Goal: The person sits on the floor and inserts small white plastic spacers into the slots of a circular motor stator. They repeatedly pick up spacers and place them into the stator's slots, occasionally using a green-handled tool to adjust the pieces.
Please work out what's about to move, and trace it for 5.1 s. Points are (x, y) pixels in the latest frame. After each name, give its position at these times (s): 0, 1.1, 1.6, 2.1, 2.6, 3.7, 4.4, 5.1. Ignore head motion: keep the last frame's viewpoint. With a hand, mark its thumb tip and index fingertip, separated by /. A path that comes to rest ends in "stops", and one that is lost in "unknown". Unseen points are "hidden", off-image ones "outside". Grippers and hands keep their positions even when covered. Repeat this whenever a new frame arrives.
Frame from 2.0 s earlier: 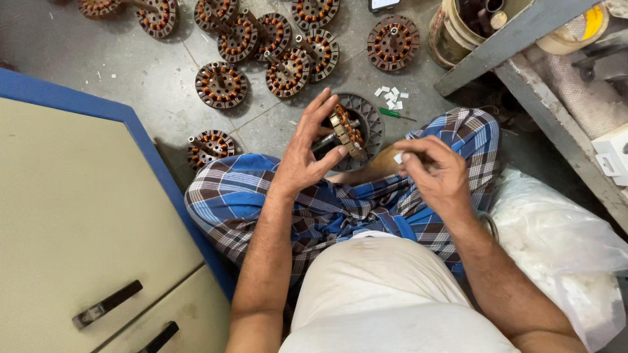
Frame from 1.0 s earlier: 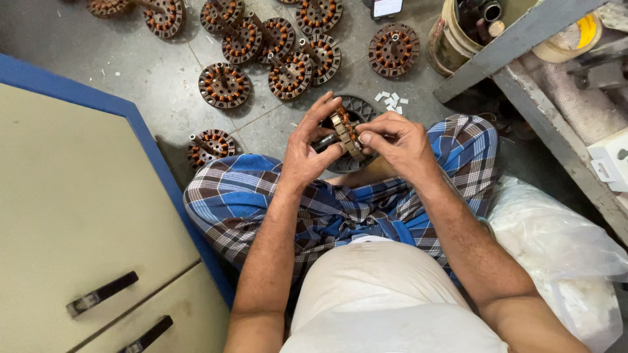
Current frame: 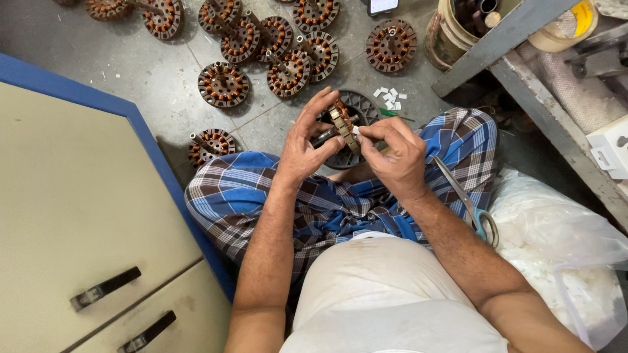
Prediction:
left hand: (339, 146)/(334, 97) (339, 137)/(332, 98) (340, 138)/(333, 100) (339, 142)/(320, 115) (340, 145)/(330, 132) (338, 141)/(332, 129) (337, 140)/(329, 129) (355, 155)/(324, 86)
right hand: (361, 136)/(363, 130) (357, 139)/(355, 129) (358, 138)/(355, 129) (357, 131)/(350, 123) (356, 135)/(350, 125) (356, 129)/(350, 126) (353, 133)/(355, 115) (372, 126)/(368, 122)

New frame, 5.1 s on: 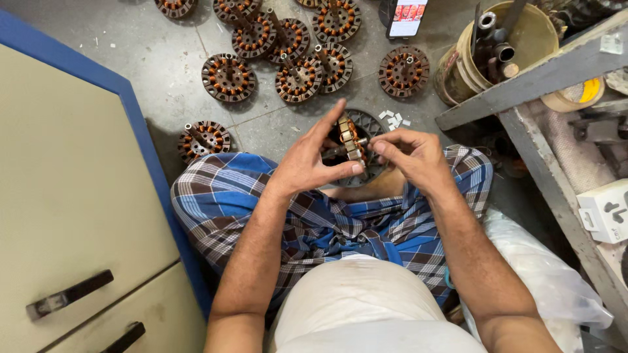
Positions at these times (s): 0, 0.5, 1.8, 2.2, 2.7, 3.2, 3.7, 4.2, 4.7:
small white plastic spacer: hidden hidden hidden hidden hidden hidden hidden (410, 121) (407, 199)
left hand: (362, 172)/(342, 98) (362, 178)/(353, 117) (342, 154)/(348, 123) (340, 152)/(347, 120) (316, 122)/(316, 98) (303, 108)/(304, 93) (305, 111)/(306, 96) (328, 124)/(330, 115) (398, 198)/(400, 193)
right hand: (379, 146)/(375, 142) (368, 153)/(367, 150) (359, 146)/(363, 155) (358, 144)/(363, 154) (410, 118)/(409, 109) (415, 117)/(412, 116) (417, 120)/(414, 121) (412, 121)/(415, 120) (416, 204)/(424, 194)

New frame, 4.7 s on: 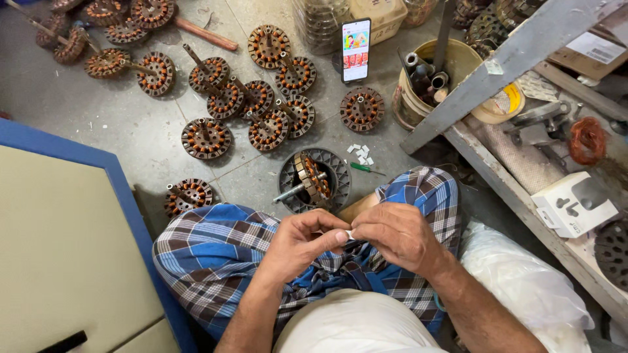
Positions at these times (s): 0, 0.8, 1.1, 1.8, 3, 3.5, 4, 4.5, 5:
small white plastic spacer: (349, 234) (333, 235) (327, 235) (309, 190) hidden hidden hidden (310, 186) hidden
left hand: (343, 235)/(347, 230) (345, 255)/(339, 249) (322, 239)/(323, 234) (298, 198)/(285, 158) (298, 196)/(287, 162) (298, 196)/(286, 161) (301, 199)/(288, 177) (300, 196)/(292, 186) (300, 197)/(293, 188)
right hand: (358, 238)/(357, 229) (354, 249)/(352, 241) (338, 237)/(333, 227) (314, 196)/(315, 189) (313, 198)/(313, 190) (314, 193)/(311, 184) (315, 193)/(308, 185) (322, 185)/(315, 182) (316, 188)/(311, 183)

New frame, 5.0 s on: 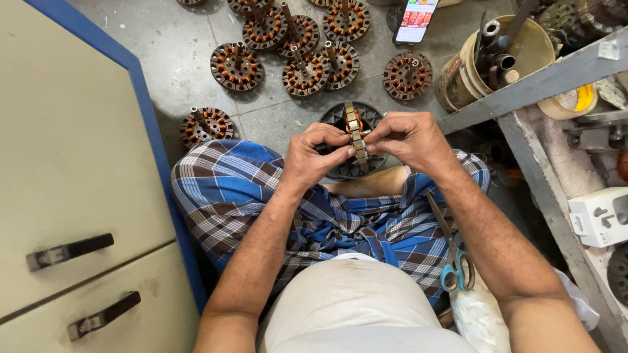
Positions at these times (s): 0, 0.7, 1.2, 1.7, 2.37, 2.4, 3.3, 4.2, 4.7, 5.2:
small white plastic spacer: hidden hidden hidden hidden hidden hidden hidden (401, 185) (408, 214) (415, 222)
left hand: (352, 152)/(346, 142) (350, 150)/(346, 140) (347, 147)/(345, 139) (338, 131)/(342, 122) (374, 178)/(356, 98) (374, 177)/(357, 97) (341, 146)/(326, 102) (381, 199)/(381, 187) (401, 216)/(398, 210) (402, 231)/(402, 227)
right hand: (371, 147)/(369, 141) (369, 149)/(368, 141) (367, 145)/(371, 134) (383, 129)/(385, 116) (406, 137)/(407, 127) (406, 137)/(407, 126) (411, 132)/(406, 131) (409, 186)/(412, 183) (416, 222)/(417, 212) (415, 231)/(416, 223)

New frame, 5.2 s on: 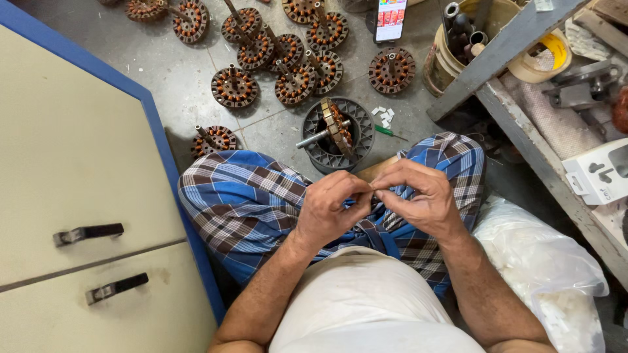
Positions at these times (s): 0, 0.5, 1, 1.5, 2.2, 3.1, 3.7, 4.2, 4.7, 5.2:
small white plastic spacer: (382, 186) (393, 194) (393, 184) (382, 180) (336, 132) (331, 127) hidden hidden hidden hidden
small white plastic spacer: hidden hidden (451, 175) (444, 175) (433, 174) stops
left hand: (369, 195)/(366, 190) (387, 201)/(384, 194) (382, 186)/(382, 182) (374, 182)/(372, 179) (323, 140)/(316, 94) (322, 139)/(316, 98) (321, 132)/(318, 100) (321, 131)/(318, 100) (322, 131)/(318, 100) (322, 136)/(313, 119)
right hand: (381, 193)/(379, 185) (395, 198)/(394, 190) (453, 174)/(452, 174) (394, 187)/(392, 170) (340, 138)/(339, 129) (334, 134)/(336, 127) (338, 135)/(335, 127) (336, 134)/(338, 126) (341, 130)/(336, 124) (341, 129)/(334, 120)

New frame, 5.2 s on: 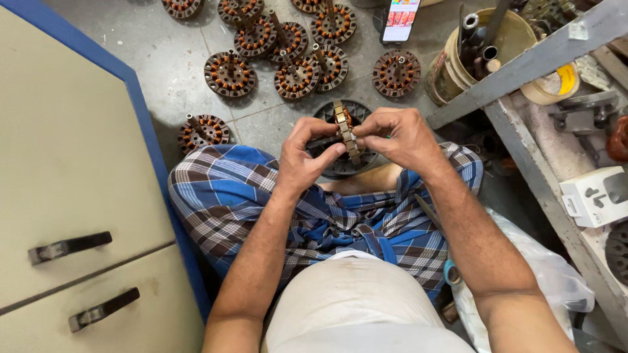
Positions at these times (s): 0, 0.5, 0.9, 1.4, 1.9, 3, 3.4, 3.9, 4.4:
copper-wound motor stator with shaft: (346, 132) (345, 130) (347, 132) (347, 133) (347, 132) (349, 134) (341, 140) (352, 144) (354, 143)
left hand: (343, 147)/(334, 128) (340, 146)/(335, 133) (341, 147)/(337, 133) (342, 146)/(338, 134) (341, 144)/(339, 134) (330, 136)/(328, 112) (355, 176)/(333, 95) (365, 183)/(345, 105) (350, 155)/(346, 105)
right hand: (363, 141)/(357, 132) (361, 138)/(355, 129) (362, 137)/(358, 131) (359, 139)/(355, 133) (360, 139)/(355, 132) (430, 166)/(433, 159) (455, 197)/(457, 187) (444, 206)/(451, 199) (401, 174)/(396, 165)

